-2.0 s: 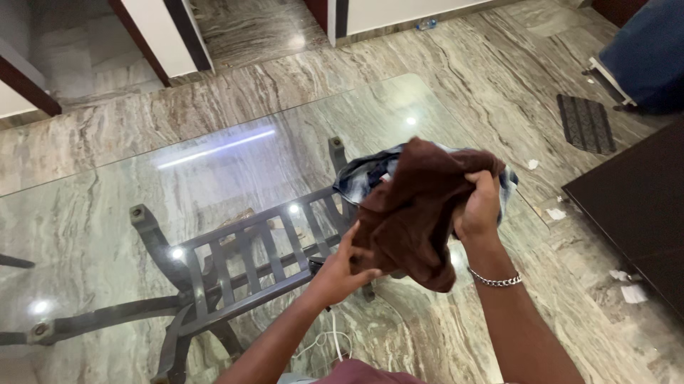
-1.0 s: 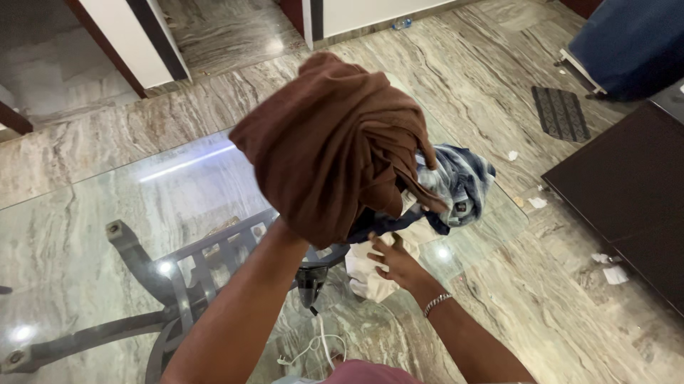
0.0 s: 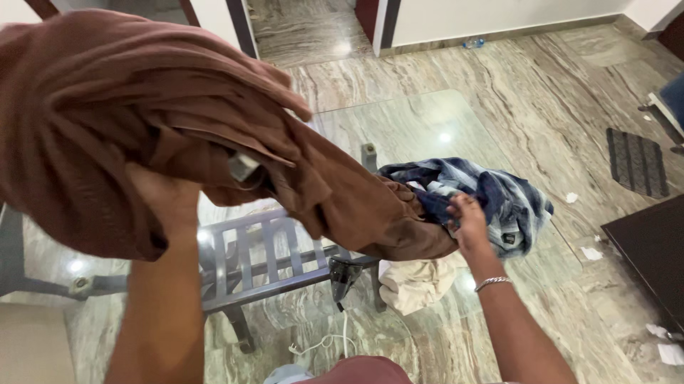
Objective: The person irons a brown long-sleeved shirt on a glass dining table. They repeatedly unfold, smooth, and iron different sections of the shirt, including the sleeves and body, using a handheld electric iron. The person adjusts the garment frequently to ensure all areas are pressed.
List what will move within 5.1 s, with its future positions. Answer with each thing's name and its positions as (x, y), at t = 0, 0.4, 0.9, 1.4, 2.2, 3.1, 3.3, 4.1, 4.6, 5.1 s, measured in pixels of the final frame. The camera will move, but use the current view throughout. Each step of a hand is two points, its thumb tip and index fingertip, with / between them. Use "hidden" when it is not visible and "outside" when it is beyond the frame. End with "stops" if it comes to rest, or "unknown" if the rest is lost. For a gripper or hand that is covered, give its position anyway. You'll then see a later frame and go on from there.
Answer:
brown long-sleeved shirt: (182, 128) (96, 157) (122, 234) (208, 259) (202, 261) (170, 276) (145, 271) (168, 259) (196, 248) (214, 241)
left hand: (158, 95)/(134, 93) outside (51, 178)/(21, 167) (171, 271)/(166, 270) (156, 270)/(158, 263) (140, 276)/(151, 244) (117, 270)/(125, 236) (40, 278)/(42, 274) (96, 266)/(103, 249) (128, 264)/(136, 261)
right hand: (461, 199)/(460, 197) (380, 214)/(377, 213) (452, 366)/(449, 327) outside (379, 367)/(373, 360) (224, 293)/(227, 237) (193, 309)/(195, 276) (236, 188)/(240, 189) (254, 237)/(276, 199) (232, 277)/(241, 239)

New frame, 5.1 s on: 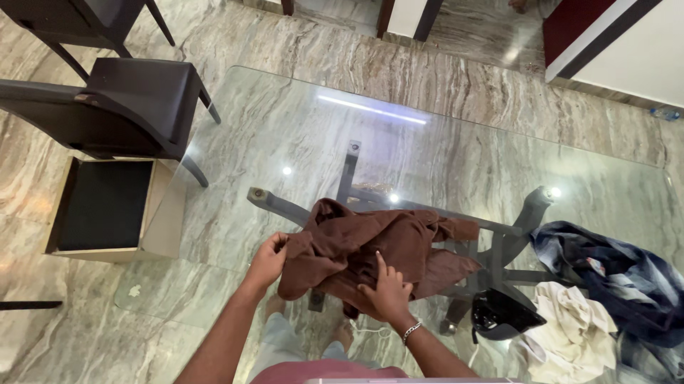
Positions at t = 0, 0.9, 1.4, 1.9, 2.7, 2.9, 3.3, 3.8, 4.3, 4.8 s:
brown long-sleeved shirt: (363, 251) (270, 221) (266, 201) (290, 211) (235, 201) (226, 198) (225, 190) (272, 205) (315, 213) (280, 207)
left hand: (288, 243)/(294, 243) (148, 150)/(165, 152) (161, 143)/(143, 122) (224, 254)/(200, 257) (159, 172)/(139, 152) (172, 169)/(162, 142) (239, 220)/(263, 210) (268, 259)/(281, 245) (292, 277)/(297, 264) (263, 231)/(273, 221)
right hand: (362, 289)/(381, 256) (352, 186)/(339, 185) (352, 156)/(362, 143) (357, 278)/(386, 250) (259, 291)/(263, 276) (257, 235)/(268, 206) (269, 219)/(265, 200) (343, 166)/(335, 164) (347, 159)/(312, 153) (314, 150)/(283, 144)

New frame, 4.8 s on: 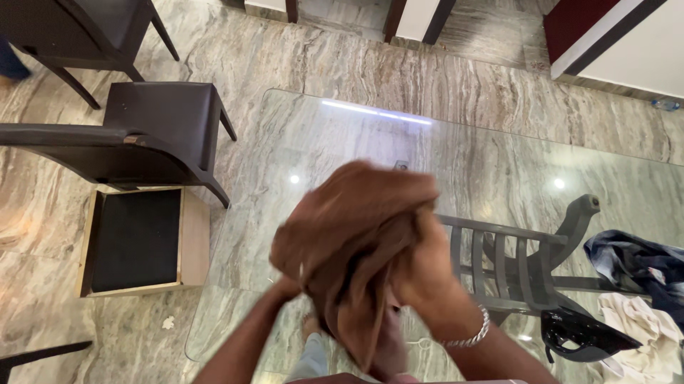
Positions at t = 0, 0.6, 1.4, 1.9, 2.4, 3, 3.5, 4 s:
brown long-sleeved shirt: (353, 245) (317, 252) (326, 254) (329, 251) (351, 280) (380, 293) (366, 301) (363, 295)
left hand: (320, 264)/(322, 250) (240, 236)/(242, 221) (309, 323)/(307, 290) (289, 281)/(283, 282) (284, 326)/(279, 303) (410, 252)/(397, 240) (421, 243)/(401, 233) (394, 229)/(382, 220)
right hand: (422, 199)/(381, 192) (434, 212)/(421, 208) (413, 284)/(438, 284) (431, 279)/(432, 283) (463, 307)/(467, 310) (468, 337)/(468, 327) (444, 344)/(450, 347) (476, 320)/(474, 320)

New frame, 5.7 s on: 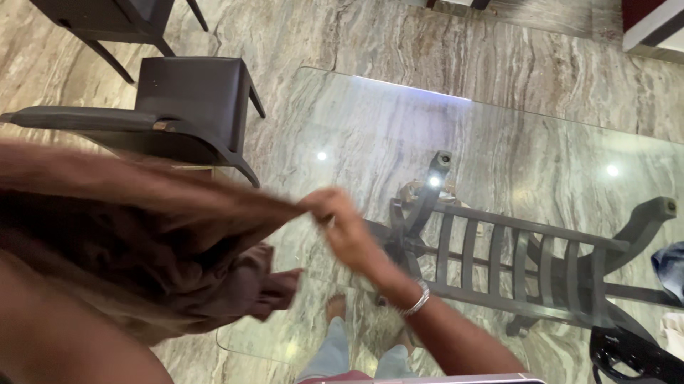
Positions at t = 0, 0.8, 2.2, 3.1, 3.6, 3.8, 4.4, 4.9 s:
brown long-sleeved shirt: (150, 240) (336, 255) (366, 277) (336, 270) (265, 279) (272, 269) (331, 280) (335, 278)
left hand: (34, 148)/(18, 136) (432, 344)/(434, 324) (418, 231)/(416, 223) (312, 285)/(317, 274) (211, 238)/(209, 228) (241, 191)/(239, 183) (386, 205)/(380, 200) (365, 235)/(363, 221)
right hand: (316, 220)/(297, 211) (438, 278)/(441, 289) (539, 306)/(534, 286) (416, 298)/(418, 294) (314, 319)/(317, 319) (355, 296)/(348, 288) (453, 324)/(458, 323) (448, 326)/(456, 328)

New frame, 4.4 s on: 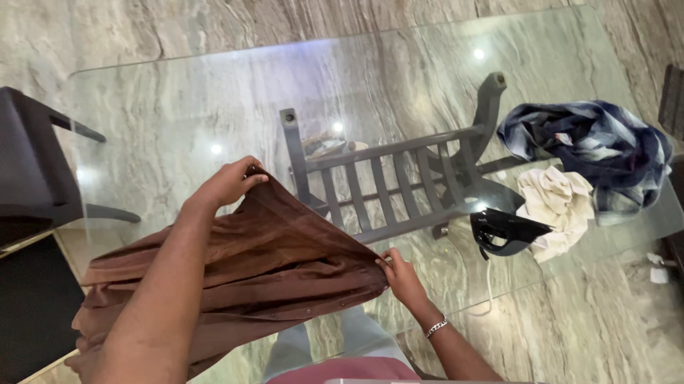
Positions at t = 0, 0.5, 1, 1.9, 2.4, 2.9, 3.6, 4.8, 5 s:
brown long-sleeved shirt: (240, 277) (252, 270) (260, 260) (261, 232) (242, 239) (242, 229) (251, 230) (253, 204) (253, 205)
left hand: (267, 177)/(261, 173) (268, 213)/(262, 198) (279, 167)/(276, 167) (326, 262)/(310, 242) (306, 283)/(276, 271) (369, 262)/(361, 246) (378, 250)/(362, 224) (377, 249)/(374, 223) (380, 252)/(379, 229)
right hand: (379, 261)/(384, 259) (376, 264)/(386, 263) (386, 262)/(391, 263) (394, 247)/(399, 234) (382, 265)/(383, 253) (374, 192)/(373, 189) (316, 167)/(310, 139) (335, 132)/(338, 101) (337, 135)/(344, 102)

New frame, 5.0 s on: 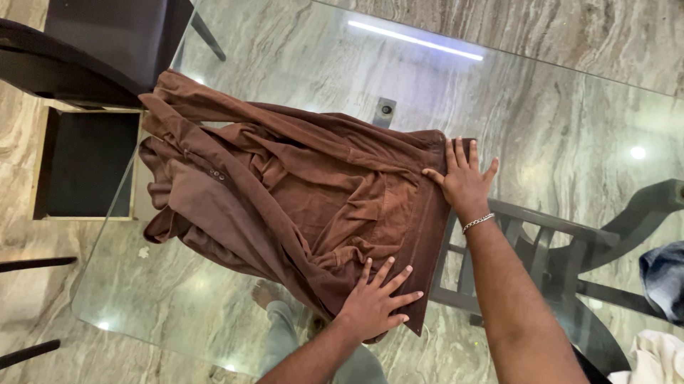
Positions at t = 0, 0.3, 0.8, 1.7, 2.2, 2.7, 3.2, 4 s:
black electric iron: (598, 373) (598, 373) (598, 373) (598, 373) outside (476, 365) (445, 309) (435, 316)
left hand: (407, 321)/(420, 295) (402, 328)/(417, 301) (403, 327)/(416, 299) (373, 289)/(386, 255) (369, 301)/(384, 263) stops
right hand: (424, 170)/(449, 138) (414, 199)/(433, 173) (431, 262)/(448, 241) outside (553, 367)/(559, 370) (447, 310)/(451, 306) (427, 256)/(440, 242) (417, 267)/(423, 248)

